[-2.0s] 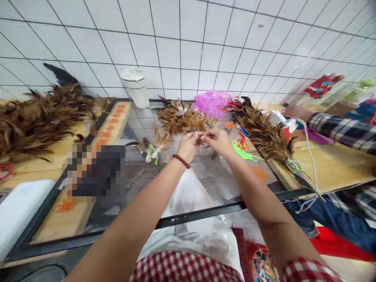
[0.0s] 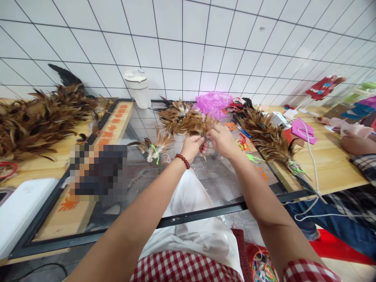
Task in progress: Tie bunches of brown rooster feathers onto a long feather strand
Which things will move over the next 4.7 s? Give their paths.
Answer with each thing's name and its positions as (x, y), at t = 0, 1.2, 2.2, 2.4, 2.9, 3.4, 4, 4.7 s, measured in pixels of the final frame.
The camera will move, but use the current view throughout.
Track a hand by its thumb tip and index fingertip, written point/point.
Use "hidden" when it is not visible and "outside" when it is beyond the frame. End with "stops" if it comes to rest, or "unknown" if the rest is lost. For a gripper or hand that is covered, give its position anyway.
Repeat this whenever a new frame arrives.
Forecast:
small brown feather bunch: (206, 132) (201, 132) (197, 131) (198, 131) (201, 133) (201, 132) (203, 132) (200, 131)
left hand: (207, 137)/(206, 143) (202, 133)/(203, 137) (199, 131)/(200, 135) (198, 132)/(199, 136) (203, 137)/(204, 138) (200, 135)/(201, 138) (207, 139)/(205, 143) (204, 135)/(204, 139)
right hand: (209, 136)/(207, 137) (201, 135)/(203, 137) (217, 148)/(215, 152) (209, 138)/(209, 141) (202, 135)/(204, 136) (202, 143)/(201, 125) (205, 138)/(205, 141) (198, 145)/(200, 125)

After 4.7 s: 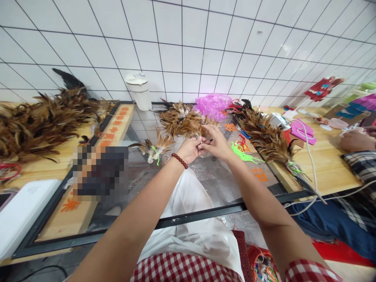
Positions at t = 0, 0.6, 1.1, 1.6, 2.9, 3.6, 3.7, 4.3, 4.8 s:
small brown feather bunch: (200, 132) (191, 128) (190, 128) (197, 132) (205, 132) (202, 134) (203, 135) (207, 143) (202, 146)
left hand: (204, 136)/(204, 140) (193, 128)/(194, 134) (193, 129)/(194, 134) (200, 136)/(201, 138) (210, 141)/(207, 146) (204, 146)/(200, 146) (206, 146)/(202, 148) (206, 135)/(205, 139) (204, 133)/(204, 137)
right hand: (198, 146)/(200, 127) (206, 138)/(208, 141) (208, 134)/(210, 138) (202, 135)/(203, 138) (205, 137)/(208, 144) (204, 147)/(192, 140) (205, 144)/(197, 142) (199, 138)/(203, 143) (207, 134)/(206, 132)

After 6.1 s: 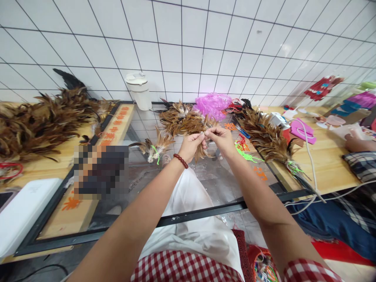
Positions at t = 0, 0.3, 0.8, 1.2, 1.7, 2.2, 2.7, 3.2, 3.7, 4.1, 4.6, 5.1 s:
small brown feather bunch: (201, 148) (201, 149) (200, 151) (194, 148) (195, 147) (192, 149) (190, 148) (194, 152) (197, 151) (194, 149) (204, 153) (197, 150)
single neon green string: hidden hidden hidden hidden (209, 138) (207, 140) (218, 155) (202, 142) (204, 142) (202, 141) (216, 155) (202, 143)
bundle of neon green strings: (244, 154) (244, 154) (244, 154) (235, 150) (226, 156) (226, 151) (233, 145) stops
left hand: (207, 133)/(206, 140) (206, 132)/(205, 139) (207, 134)/(205, 141) (196, 131)/(195, 135) (200, 131)/(199, 137) (197, 131)/(195, 138) (194, 130)/(194, 138) (198, 139)/(200, 145) (204, 144)/(203, 151) (195, 140)/(197, 146) (210, 153)/(209, 161) (199, 145)/(202, 149)
right hand: (205, 132)/(207, 136) (207, 131)/(204, 131) (214, 126)/(216, 128) (236, 156)/(236, 159) (219, 135)/(216, 136) (243, 148)/(239, 150) (202, 136)/(203, 141) (204, 143)/(202, 143) (204, 139)/(206, 143) (207, 142)/(204, 142) (204, 141)/(206, 146) (203, 141)/(202, 145)

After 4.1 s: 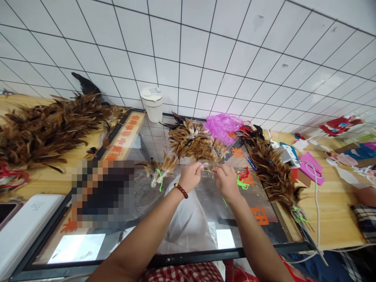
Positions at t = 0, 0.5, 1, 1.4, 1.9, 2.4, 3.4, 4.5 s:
small brown feather bunch: (200, 175) (209, 185) (202, 177) (200, 173) (197, 176) (208, 182) (201, 181) (203, 174)
single neon green string: (209, 169) (221, 190) (208, 172) (200, 170) (202, 167) (213, 176) (206, 169) (209, 167)
left hand: (201, 167)/(203, 173) (216, 187)/(213, 195) (205, 173)/(207, 176) (203, 162)/(206, 169) (206, 163)/(205, 166) (215, 179)/(212, 186) (211, 172)/(209, 174) (204, 164)/(203, 166)
right hand: (214, 172)/(211, 172) (212, 173)/(212, 177) (210, 173)/(208, 176) (216, 170)/(215, 164) (211, 170)/(209, 173) (214, 171)/(213, 174) (210, 175)/(211, 173) (219, 166)/(219, 171)

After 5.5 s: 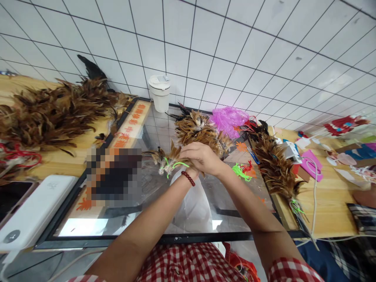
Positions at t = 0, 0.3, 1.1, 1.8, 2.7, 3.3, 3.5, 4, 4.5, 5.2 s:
single neon green string: (176, 166) (162, 166) stops
small brown feather bunch: hidden hidden (207, 153) (203, 142) (205, 140) (202, 133) (205, 136) (207, 137) (209, 139) (210, 141)
left hand: (206, 146)/(205, 148) (203, 143)/(205, 147) (210, 152)/(208, 152) (208, 139)/(205, 143) (207, 140)/(205, 142) (202, 132)/(199, 135) (208, 138)/(205, 142) (208, 139)/(206, 140) (210, 141)/(208, 142) (213, 143)/(209, 145)
right hand: (187, 157)/(176, 162) (186, 149)/(174, 145) (210, 159)/(209, 162) (212, 162)/(215, 163) (210, 147)/(212, 150) (208, 138)/(211, 142) (216, 139)/(218, 141) (213, 147)/(207, 145) (213, 145)/(210, 144) (214, 143)/(213, 145)

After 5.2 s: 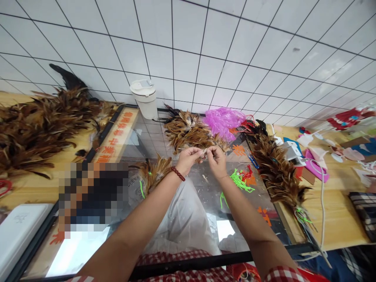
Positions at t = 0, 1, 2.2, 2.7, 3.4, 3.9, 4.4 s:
right hand: (208, 151)/(207, 153) (207, 152)/(202, 146) (206, 152)/(204, 153) (222, 151)/(218, 151) (211, 155)/(202, 154) (207, 153)/(205, 144) (218, 157)/(213, 157)

